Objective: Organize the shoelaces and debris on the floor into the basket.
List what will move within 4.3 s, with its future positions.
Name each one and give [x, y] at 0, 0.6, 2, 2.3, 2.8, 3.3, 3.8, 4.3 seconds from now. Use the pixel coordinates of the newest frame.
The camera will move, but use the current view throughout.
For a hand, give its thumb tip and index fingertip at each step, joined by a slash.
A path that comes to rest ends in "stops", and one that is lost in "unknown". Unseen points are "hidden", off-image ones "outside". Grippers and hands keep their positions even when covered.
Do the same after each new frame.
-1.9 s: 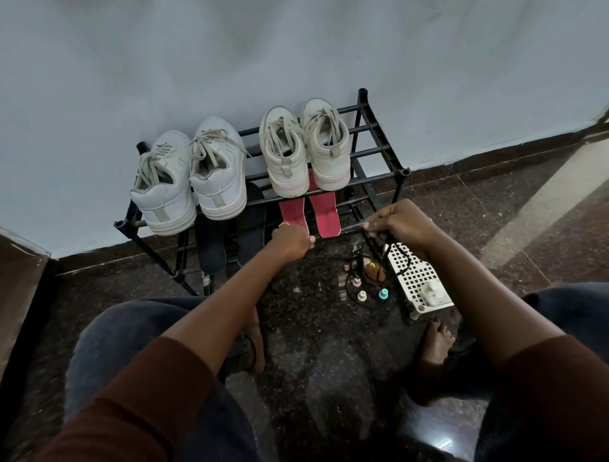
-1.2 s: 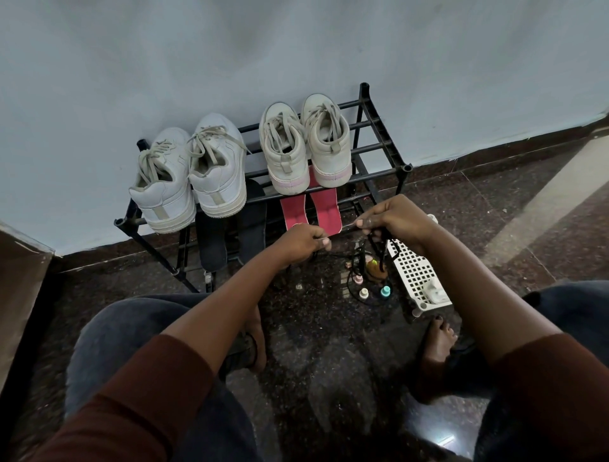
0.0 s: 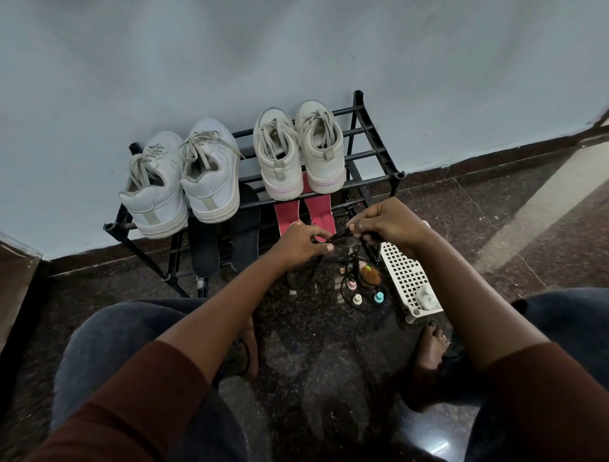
black shoelace: [341, 234] [344, 232] [336, 235] [337, 238] [329, 241] [315, 239] [310, 245] [326, 245]
left hand: [334, 246]/[332, 238] [335, 237]/[338, 242] [336, 212]/[343, 209] [338, 214]/[344, 210] [319, 198]/[327, 196] [283, 195]/[286, 189] [253, 194]/[260, 185] [328, 216]/[335, 218]
right hand: [354, 228]/[351, 231] [358, 225]/[354, 224] [344, 207]/[353, 192] [339, 209]/[349, 203] [324, 222]/[317, 236] [325, 252]/[322, 262] [357, 261]/[345, 267] [340, 224]/[337, 227]

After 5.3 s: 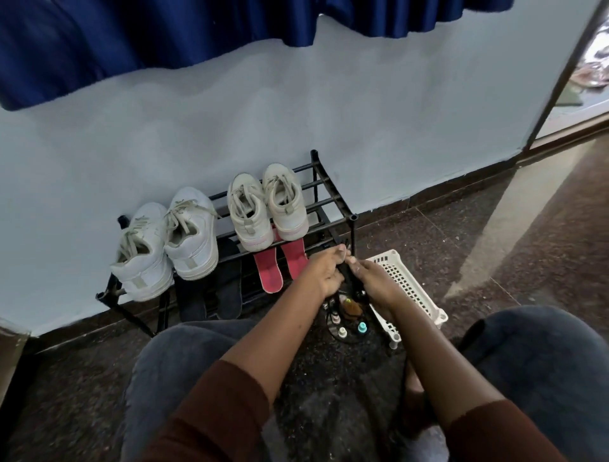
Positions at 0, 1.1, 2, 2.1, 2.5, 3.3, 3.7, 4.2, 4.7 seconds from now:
black shoelace: [350, 276] [401, 276] [406, 285] stops
black shoelace: [334, 329] [334, 329] [334, 329] [334, 329] [345, 341] [348, 312] [343, 259] [339, 249] [322, 273]
left hand: [346, 252]/[350, 251] [400, 270]/[395, 272] [352, 338]/[354, 335] [340, 346]/[341, 343] [345, 342]/[345, 344] [334, 316]/[336, 311] [315, 273]/[318, 272] [332, 264]/[328, 244] [302, 279]/[311, 280]
right hand: [345, 260]/[340, 271] [412, 286]/[409, 286] [368, 329]/[368, 329] [362, 336]/[361, 337] [348, 343]/[348, 343] [361, 310]/[355, 302] [375, 252]/[366, 250] [342, 244]/[345, 247] [332, 274]/[334, 287]

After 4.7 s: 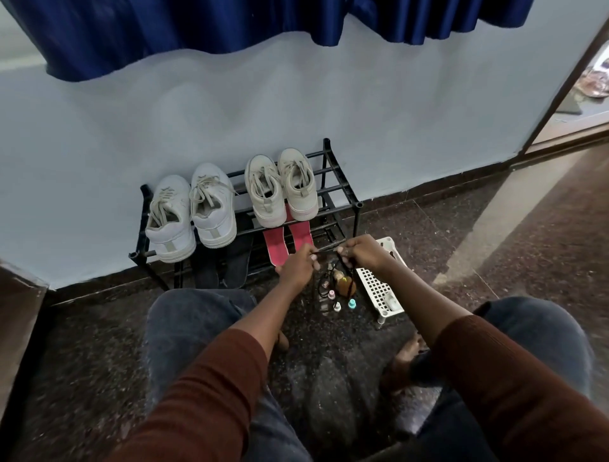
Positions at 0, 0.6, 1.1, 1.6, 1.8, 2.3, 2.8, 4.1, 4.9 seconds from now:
black shoelace: [328, 251] [332, 258] [350, 248] [354, 241] [353, 239] [365, 241] [350, 242] [346, 242] [354, 247]
left hand: [312, 255]/[319, 256] [260, 275]/[258, 278] [266, 287]/[269, 285] [357, 241]/[357, 238] [344, 248]/[351, 253] [313, 250]/[317, 262] [344, 240]/[342, 249] [344, 234]/[339, 243] [328, 218]/[324, 235]
right hand: [339, 252]/[340, 263] [403, 240]/[394, 243] [399, 225]/[394, 224] [354, 228]/[354, 226] [361, 219]/[358, 219] [426, 218]/[425, 215] [359, 238]/[351, 240] [349, 244]/[343, 245] [373, 264]/[372, 264]

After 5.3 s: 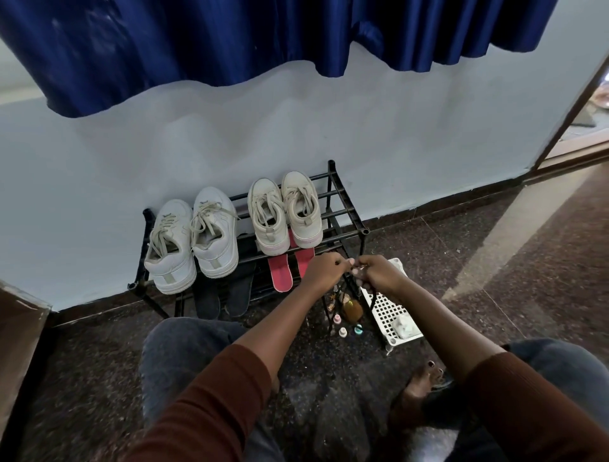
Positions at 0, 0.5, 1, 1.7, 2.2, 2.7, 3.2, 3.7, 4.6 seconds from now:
black shoelace: [356, 269] [355, 269] [359, 274] [351, 271] [346, 275] [350, 283] [339, 277] [347, 282] [345, 279]
left hand: [352, 258]/[346, 268] [341, 251]/[326, 267] [340, 249]/[338, 260] [337, 255]/[333, 270] [342, 260]/[339, 271] [328, 259]/[325, 276] [336, 262]/[335, 272] [327, 257]/[326, 272] [327, 255]/[323, 270]
right hand: [356, 271]/[352, 275] [367, 287]/[364, 288] [376, 287]/[368, 288] [363, 281]/[362, 282] [346, 271]/[342, 276] [360, 292]/[360, 295] [340, 269]/[336, 275] [357, 294]/[355, 295] [357, 288]/[353, 291]

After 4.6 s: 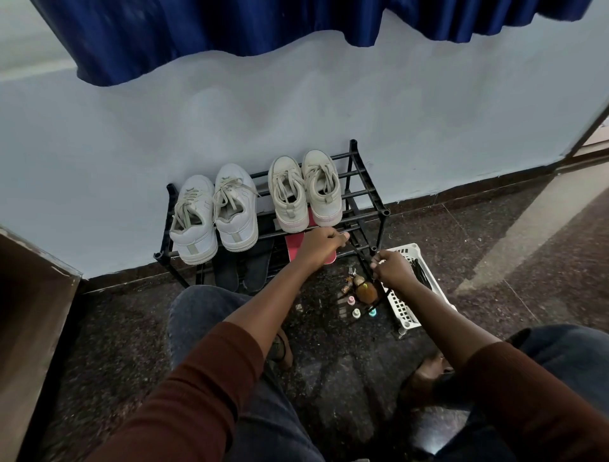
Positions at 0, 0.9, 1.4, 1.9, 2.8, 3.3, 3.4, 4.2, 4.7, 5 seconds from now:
black shoelace: [364, 257] [366, 260] [360, 257] [362, 259] [365, 261] [355, 236] [355, 240] [355, 256] [351, 256] [363, 256]
left hand: [347, 232]/[342, 247] [351, 236]/[341, 252] [358, 238]/[341, 250] [354, 244]/[337, 253] [336, 227]/[330, 217] [348, 224]/[348, 219] [350, 225]/[349, 220] [356, 231]/[359, 227] [354, 218]/[357, 219] [336, 207]/[341, 205]
right hand: [375, 268]/[372, 270] [373, 269]/[372, 271] [364, 255]/[359, 253] [367, 259]/[365, 264] [371, 254]/[368, 260] [368, 221]/[365, 221] [362, 220]/[361, 220] [357, 230]/[362, 232] [352, 229]/[352, 227] [355, 234]/[351, 234]

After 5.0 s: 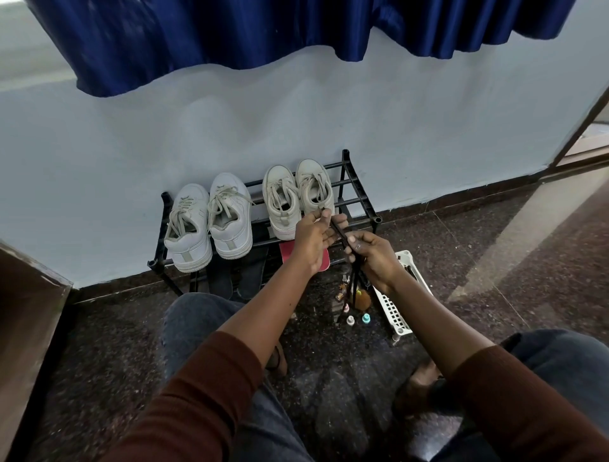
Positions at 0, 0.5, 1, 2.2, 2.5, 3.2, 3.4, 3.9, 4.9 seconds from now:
left hand: [328, 214]/[333, 213] [285, 208]/[290, 208] [329, 227]/[330, 214] [327, 266]/[325, 256] [346, 271]/[346, 276] [346, 278]/[345, 264] [349, 275]/[348, 278] [315, 269]/[314, 277] [328, 268]/[327, 280]
right hand: [348, 240]/[344, 240] [359, 270]/[350, 265] [350, 265]/[345, 262] [359, 261]/[356, 260] [351, 266]/[348, 266] [356, 265]/[354, 266] [353, 268]/[349, 268] [373, 266]/[371, 264] [373, 266]/[365, 268]

